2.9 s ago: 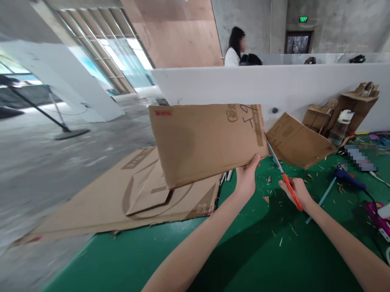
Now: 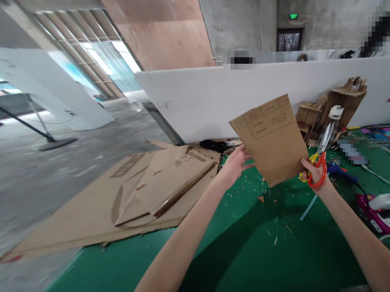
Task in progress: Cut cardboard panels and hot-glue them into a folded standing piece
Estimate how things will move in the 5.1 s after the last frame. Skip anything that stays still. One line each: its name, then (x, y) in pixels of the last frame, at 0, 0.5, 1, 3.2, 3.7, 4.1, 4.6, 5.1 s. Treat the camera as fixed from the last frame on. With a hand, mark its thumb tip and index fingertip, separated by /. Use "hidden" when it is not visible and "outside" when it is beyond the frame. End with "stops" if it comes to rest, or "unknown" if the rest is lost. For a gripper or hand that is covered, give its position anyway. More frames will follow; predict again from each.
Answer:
scissors with red and yellow handles: (321, 154) (310, 157) (316, 160) (305, 163) (301, 163) (291, 169) stops
small cardboard panel with printed label: (272, 140) (255, 142) (275, 149) (256, 162) (257, 127) (229, 108) (235, 114) (240, 118)
left hand: (242, 151)/(249, 147) (249, 153)/(247, 150) (263, 169)/(260, 155) (250, 275)/(258, 255) (252, 151)/(247, 144) (229, 139)/(223, 129) (232, 142)/(227, 134) (236, 145)/(231, 137)
right hand: (301, 159)/(308, 164) (290, 166)/(296, 166) (293, 166)/(295, 166) (286, 174)/(287, 171) (286, 172)/(286, 176) (282, 179)/(283, 179) (281, 182)/(282, 180) (284, 177)/(292, 186)

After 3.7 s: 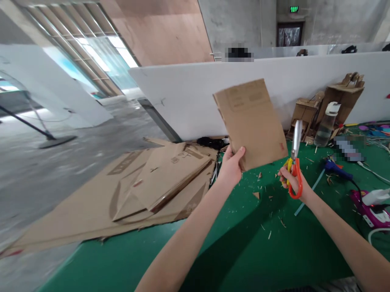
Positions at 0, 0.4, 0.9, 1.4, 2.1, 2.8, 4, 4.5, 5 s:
scissors with red and yellow handles: (295, 160) (285, 166) (283, 168) (284, 168) stops
small cardboard panel with printed label: (252, 124) (222, 104) (229, 111) (234, 114) (242, 120) (247, 124) (251, 129) (254, 133) (257, 138)
left hand: (246, 148)/(242, 141) (222, 136)/(216, 126) (225, 139)/(221, 131) (230, 142)/(225, 134) (235, 146)/(232, 139) (239, 148)/(236, 142) (246, 153)/(241, 143) (248, 155)/(244, 146) (252, 157)/(247, 149)
right hand: (280, 168)/(281, 173) (277, 176)/(278, 176) (275, 178)/(277, 177) (278, 173)/(286, 182) (280, 173)/(285, 182) (282, 171)/(282, 181) (283, 169)/(283, 182) (285, 169)/(279, 184) (288, 167)/(281, 187)

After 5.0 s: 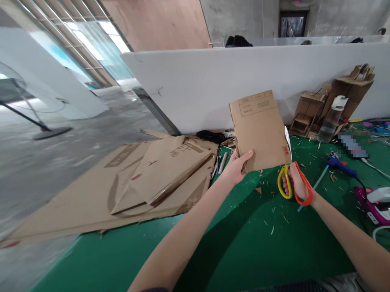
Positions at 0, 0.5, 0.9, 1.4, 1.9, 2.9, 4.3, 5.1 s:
scissors with red and yellow handles: (291, 164) (292, 162) (293, 162) (291, 162) (294, 162) (292, 161) (294, 158) (319, 152)
small cardboard panel with printed label: (261, 132) (263, 136) (264, 137) (264, 138) (264, 137) (260, 131) (243, 121) (276, 158)
left hand: (255, 152)/(250, 143) (257, 153)/(253, 147) (258, 154)/(254, 148) (258, 154)/(254, 147) (259, 154)/(254, 148) (253, 152)/(248, 141) (228, 142)/(224, 132) (232, 154)/(241, 153)
right hand: (292, 162)/(285, 182) (292, 160)/(279, 180) (292, 161)/(287, 182) (292, 158)/(280, 179) (294, 159)/(289, 181) (288, 161)/(282, 176) (288, 164)/(282, 169) (324, 148)/(297, 149)

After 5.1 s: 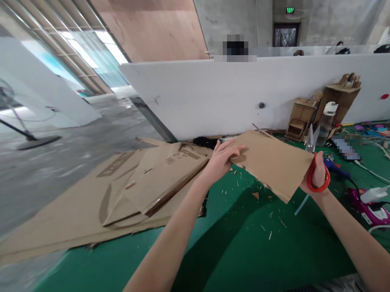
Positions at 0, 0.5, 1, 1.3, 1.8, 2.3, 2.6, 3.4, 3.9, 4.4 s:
scissors with red and yellow handles: (313, 156) (312, 157) (291, 161) stops
small cardboard panel with printed label: (272, 162) (264, 146) (217, 122) (218, 119) (225, 121) (227, 124) (227, 123) (235, 129) (240, 132) (244, 136)
left hand: (229, 160)/(238, 158) (239, 151)/(248, 150) (229, 148)/(222, 141) (228, 147)/(221, 138) (231, 149)/(225, 140) (230, 149)/(226, 142) (231, 149)/(226, 141) (236, 153)/(231, 144) (239, 155)/(235, 147) (242, 157)/(238, 149)
right hand: (317, 152)/(292, 153) (290, 162)/(290, 157) (282, 169)/(285, 171) (283, 173)/(288, 173) (282, 173)/(288, 175) (282, 173)/(288, 176) (282, 172)/(289, 176) (284, 172)/(291, 176) stops

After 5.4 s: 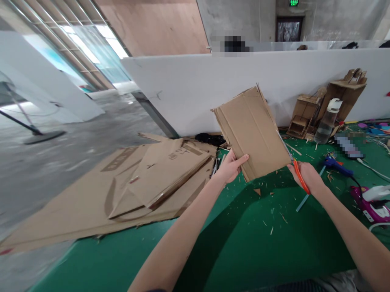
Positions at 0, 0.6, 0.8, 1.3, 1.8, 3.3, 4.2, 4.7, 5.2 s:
scissors with red and yellow handles: (294, 162) (296, 163) (296, 162) (297, 161) (302, 155) (313, 148) (308, 150) (289, 134) (275, 123)
small cardboard panel with printed label: (252, 134) (255, 136) (256, 136) (258, 138) (258, 145) (271, 156) (230, 130) (215, 128) (223, 132)
thin cardboard strip: hidden hidden hidden hidden (275, 134) (299, 175) (297, 172) hidden hidden
left hand: (248, 157)/(245, 148) (251, 158)/(248, 149) (251, 159)/(249, 150) (253, 160)/(251, 150) (256, 159)/(252, 151) (258, 167)/(259, 155) (221, 145)/(216, 136) (212, 140)/(205, 136) (217, 144)/(212, 139)
right hand: (287, 165)/(294, 172) (290, 165)/(294, 175) (290, 166)/(295, 176) (291, 164)/(297, 175) (299, 154)/(297, 168) (294, 157)/(300, 157) (289, 162)/(296, 161) unknown

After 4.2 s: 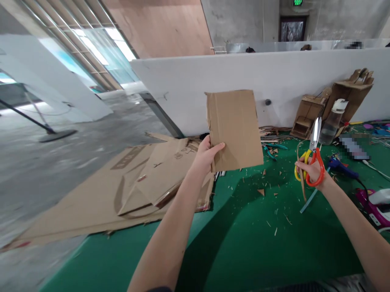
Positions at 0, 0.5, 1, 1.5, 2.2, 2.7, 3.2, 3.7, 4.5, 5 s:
scissors with red and yellow handles: (313, 151) (293, 135) (279, 123) (286, 147) (309, 142) (289, 163) (288, 164) stops
small cardboard panel with printed label: (235, 131) (220, 128) (228, 132) (254, 137) (273, 147) (216, 109) (220, 110) (229, 113) (230, 116) (234, 120)
left hand: (226, 145)/(221, 136) (217, 139)/(211, 136) (222, 144)/(217, 139) (248, 151)/(245, 144) (260, 158)/(257, 151) (224, 136)/(216, 132) (226, 138)/(220, 132) (229, 139)/(224, 134) (230, 142)/(226, 137) (234, 143)/(230, 139)

